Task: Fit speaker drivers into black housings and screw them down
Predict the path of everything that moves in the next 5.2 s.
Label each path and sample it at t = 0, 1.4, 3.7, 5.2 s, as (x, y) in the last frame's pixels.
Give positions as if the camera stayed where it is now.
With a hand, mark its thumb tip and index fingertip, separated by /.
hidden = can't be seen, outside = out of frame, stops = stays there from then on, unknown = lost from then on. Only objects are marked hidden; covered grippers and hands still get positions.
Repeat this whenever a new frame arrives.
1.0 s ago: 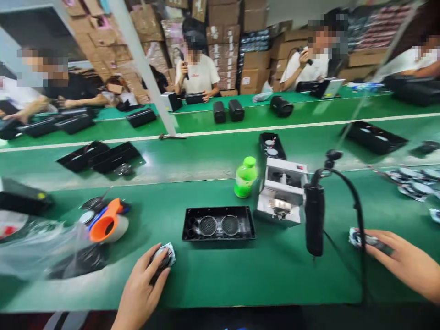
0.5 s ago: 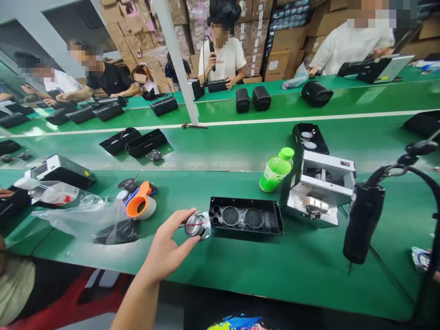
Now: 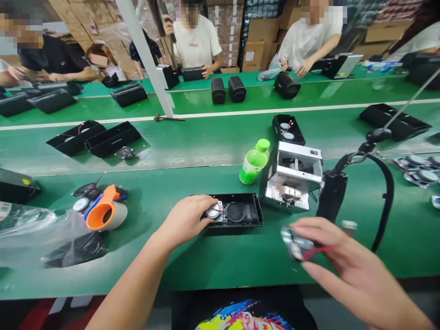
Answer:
round speaker driver with square metal frame: (296, 244) (233, 206) (235, 210) (234, 211)
right hand: (295, 256)/(283, 231) (241, 216)/(236, 203) stops

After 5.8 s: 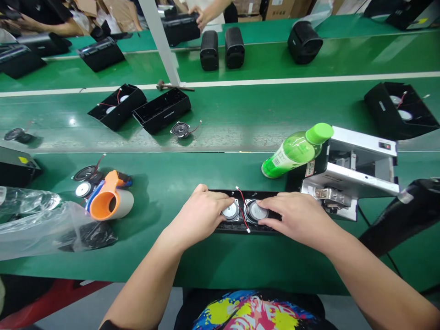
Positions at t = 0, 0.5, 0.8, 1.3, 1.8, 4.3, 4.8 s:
round speaker driver with square metal frame: (256, 211) (256, 211) (255, 211) (255, 210) (271, 240) stops
black rectangular speaker housing: (243, 212) (243, 212) (243, 212) (243, 212) (246, 214) (256, 241) (256, 241)
left hand: (223, 211)/(235, 208) (221, 210)/(234, 208) (221, 210)/(235, 207) (221, 211)/(235, 208) (225, 236)/(235, 188) (271, 253)/(272, 230) (270, 251)/(273, 230)
right hand: (262, 216)/(258, 205) (261, 217)/(259, 204) (260, 218)/(258, 205) (260, 217)/(258, 204) (303, 228)/(302, 214) unknown

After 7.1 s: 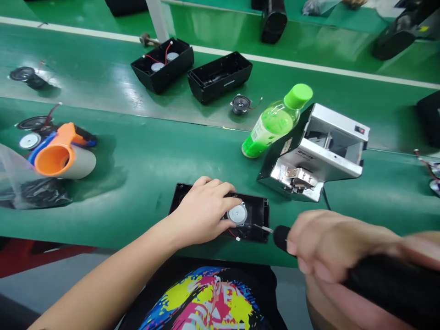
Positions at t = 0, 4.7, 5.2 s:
black rectangular speaker housing: (221, 214) (236, 220) (236, 221)
left hand: (234, 222)/(239, 205) (220, 239)/(224, 205) (224, 228)/(226, 201)

